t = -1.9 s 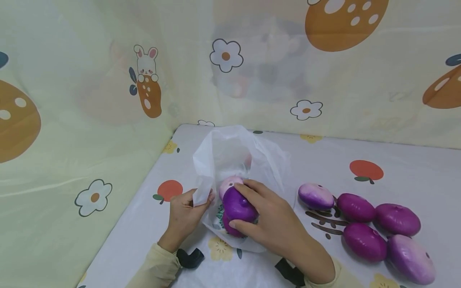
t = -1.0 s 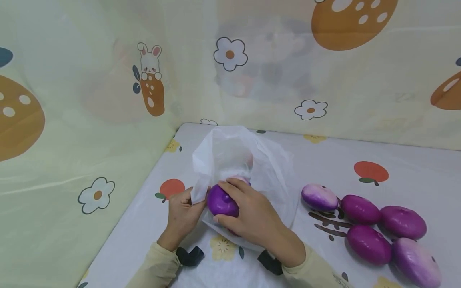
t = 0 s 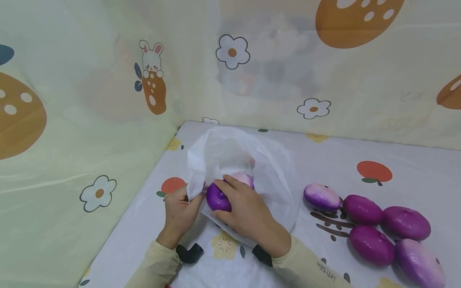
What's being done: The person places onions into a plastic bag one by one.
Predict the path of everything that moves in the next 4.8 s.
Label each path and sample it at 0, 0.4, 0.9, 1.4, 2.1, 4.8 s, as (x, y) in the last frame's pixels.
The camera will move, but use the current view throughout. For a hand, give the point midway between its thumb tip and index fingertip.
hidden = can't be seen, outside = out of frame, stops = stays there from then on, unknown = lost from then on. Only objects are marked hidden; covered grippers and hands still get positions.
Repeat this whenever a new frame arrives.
dark violet onion: (219, 197) (222, 199) (223, 201) (223, 202) (224, 202) (227, 202)
right hand: (222, 195) (226, 198) (227, 201) (228, 200) (232, 201) unknown

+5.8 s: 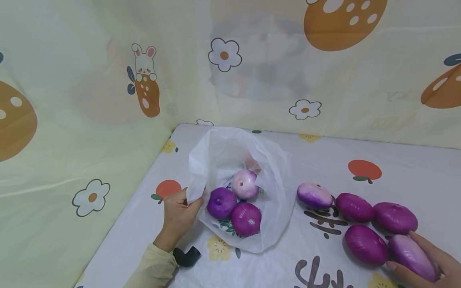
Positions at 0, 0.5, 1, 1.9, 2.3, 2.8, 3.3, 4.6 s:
pale lilac onion: (413, 257) (418, 255) (403, 245) (370, 222) (344, 216) (314, 205) (288, 200) (236, 190)

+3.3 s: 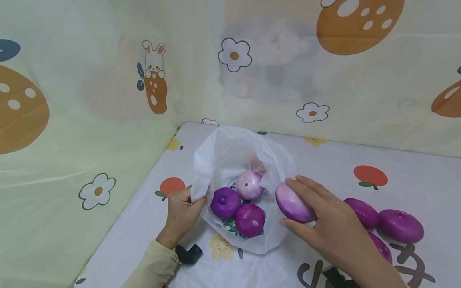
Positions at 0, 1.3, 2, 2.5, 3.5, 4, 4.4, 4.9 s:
pale lilac onion: (295, 202) (243, 190) (219, 179) (215, 177) (213, 178) (214, 185) stops
right hand: (289, 200) (241, 189) (220, 178) (217, 175) (218, 173) (218, 183) stops

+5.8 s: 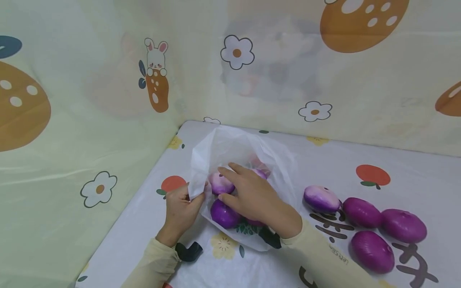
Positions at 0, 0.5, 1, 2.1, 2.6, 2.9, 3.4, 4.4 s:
right hand: (228, 182) (257, 190) (313, 209) (362, 238) (360, 241) stops

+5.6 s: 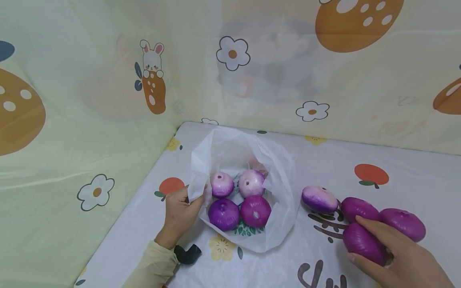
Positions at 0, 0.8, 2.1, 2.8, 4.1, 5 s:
magenta onion: (364, 243) (341, 227) (286, 200) (258, 190) (235, 188) (231, 188)
right hand: (354, 234) (331, 221) (281, 196) (256, 187) (236, 186) (233, 186)

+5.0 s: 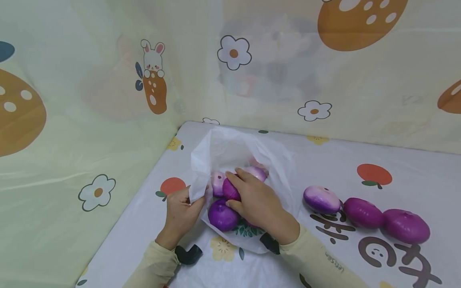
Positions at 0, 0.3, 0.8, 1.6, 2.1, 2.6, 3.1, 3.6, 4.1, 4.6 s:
right hand: (235, 186) (236, 186) (239, 190) (244, 190) (280, 182) (313, 186) (316, 195) (316, 197) (317, 195) (317, 191)

